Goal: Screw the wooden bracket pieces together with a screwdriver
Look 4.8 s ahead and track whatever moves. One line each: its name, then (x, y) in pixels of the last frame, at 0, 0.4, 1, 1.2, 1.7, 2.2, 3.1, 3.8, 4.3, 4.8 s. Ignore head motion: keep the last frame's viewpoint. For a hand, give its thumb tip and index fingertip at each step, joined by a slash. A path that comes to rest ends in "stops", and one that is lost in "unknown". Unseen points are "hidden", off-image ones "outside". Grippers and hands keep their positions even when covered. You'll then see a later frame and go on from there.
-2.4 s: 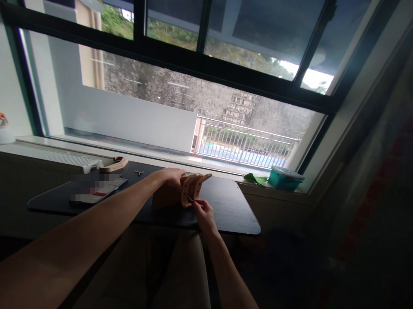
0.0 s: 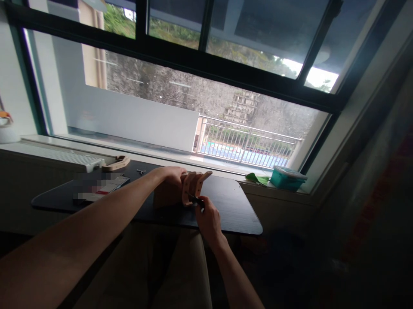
wooden bracket assembly with curved arms: (183, 189) (182, 188) (181, 187) (181, 187) (180, 186) (170, 188) (169, 188) (170, 188) (169, 189) hidden
small black screwdriver: (199, 203) (193, 200) (192, 201) (195, 206) (193, 204) (188, 208) (180, 202) (179, 199) stops
right hand: (200, 206)/(198, 198) (195, 205)/(192, 200) (195, 207)/(190, 202) (194, 204)/(192, 199) (193, 207)/(191, 200) (190, 209)/(187, 208) (182, 203)/(178, 198) (179, 202)/(177, 203) (182, 199)/(180, 198) (181, 200)/(179, 200)

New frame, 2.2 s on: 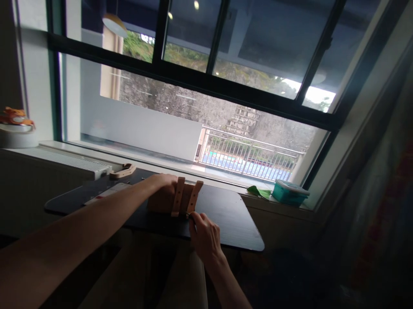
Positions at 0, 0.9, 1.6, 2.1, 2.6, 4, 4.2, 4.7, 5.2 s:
small black screwdriver: (192, 219) (184, 212) (183, 209) (188, 212) (186, 210) (185, 210) (191, 212) stops
right hand: (193, 220)/(190, 219) (186, 214)/(182, 209) (183, 212)/(181, 213) (186, 209)/(184, 209) (185, 210)/(183, 210) (187, 214)/(182, 211) (189, 213)/(188, 210) (191, 213)/(188, 211) (193, 212)/(190, 213)

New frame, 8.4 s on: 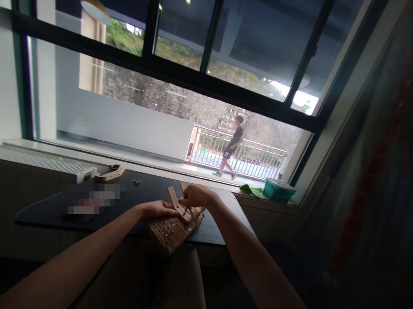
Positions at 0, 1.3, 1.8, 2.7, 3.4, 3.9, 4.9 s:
left hand: (180, 214)/(177, 216) (185, 210)/(184, 212) (185, 210)/(184, 213) (183, 208)/(185, 210) (184, 210)/(185, 213) stops

